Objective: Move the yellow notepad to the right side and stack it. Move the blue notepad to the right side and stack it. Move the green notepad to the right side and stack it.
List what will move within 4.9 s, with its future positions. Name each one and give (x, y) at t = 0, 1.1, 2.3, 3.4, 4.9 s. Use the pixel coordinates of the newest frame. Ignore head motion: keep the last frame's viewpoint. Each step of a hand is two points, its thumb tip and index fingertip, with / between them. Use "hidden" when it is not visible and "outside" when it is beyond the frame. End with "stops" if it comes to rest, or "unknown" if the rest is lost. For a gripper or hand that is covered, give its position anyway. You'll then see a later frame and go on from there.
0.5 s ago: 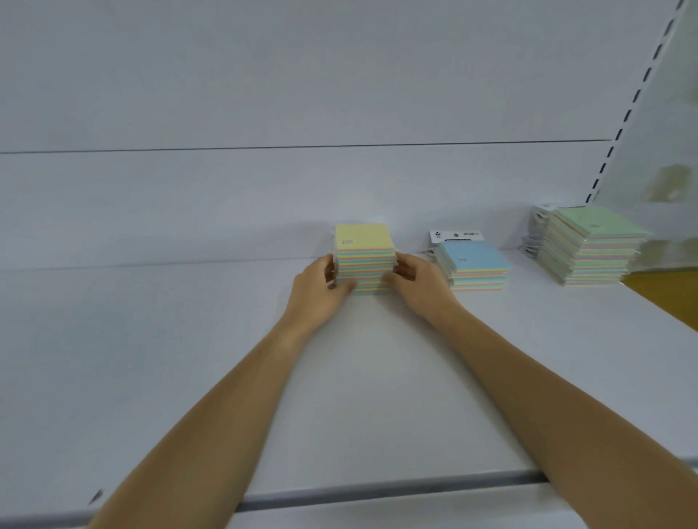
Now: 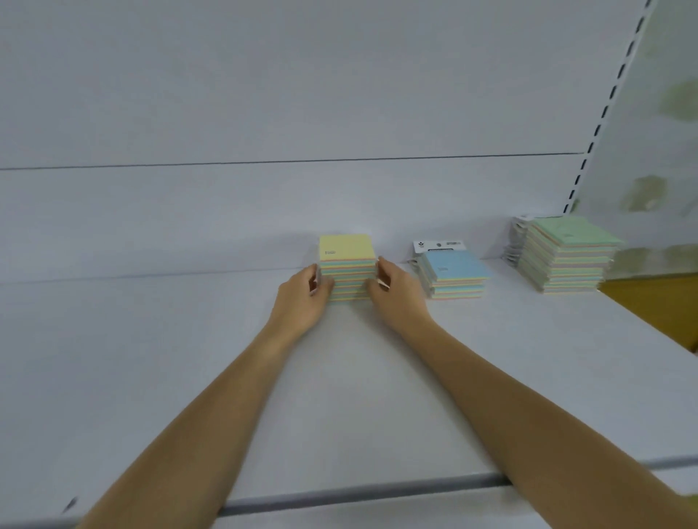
blue-topped notepad stack: (452, 273) (455, 271) (458, 273) (455, 272) (467, 273)
left hand: (331, 279)/(326, 274) (441, 294)/(427, 266) (449, 286)/(432, 265) (441, 283)/(429, 263) (565, 244)/(551, 231)
right hand: (373, 281)/(368, 279) (472, 288)/(469, 257) (482, 280)/(473, 260) (484, 280)/(472, 259) (612, 247)/(598, 229)

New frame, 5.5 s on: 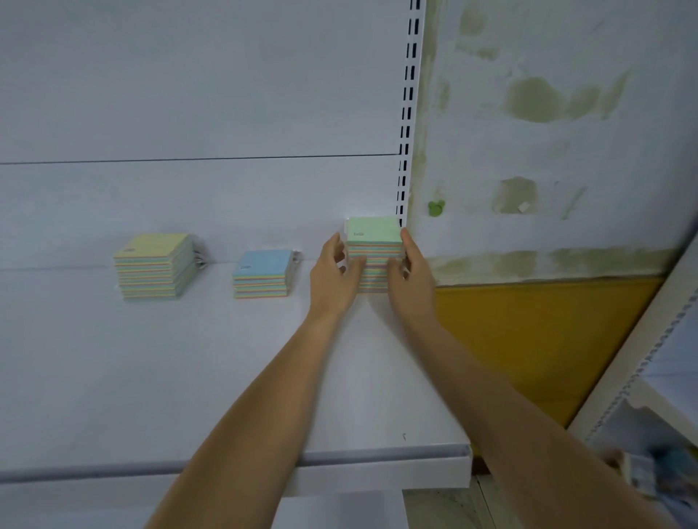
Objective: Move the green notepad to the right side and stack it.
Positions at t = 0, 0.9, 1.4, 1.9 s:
left hand: (359, 255)/(343, 232) (362, 284)/(358, 265) (355, 285)/(359, 272) (355, 258)/(361, 258)
right hand: (393, 255)/(403, 228) (398, 284)/(390, 266) (398, 286)/(394, 262) (402, 264)/(391, 271)

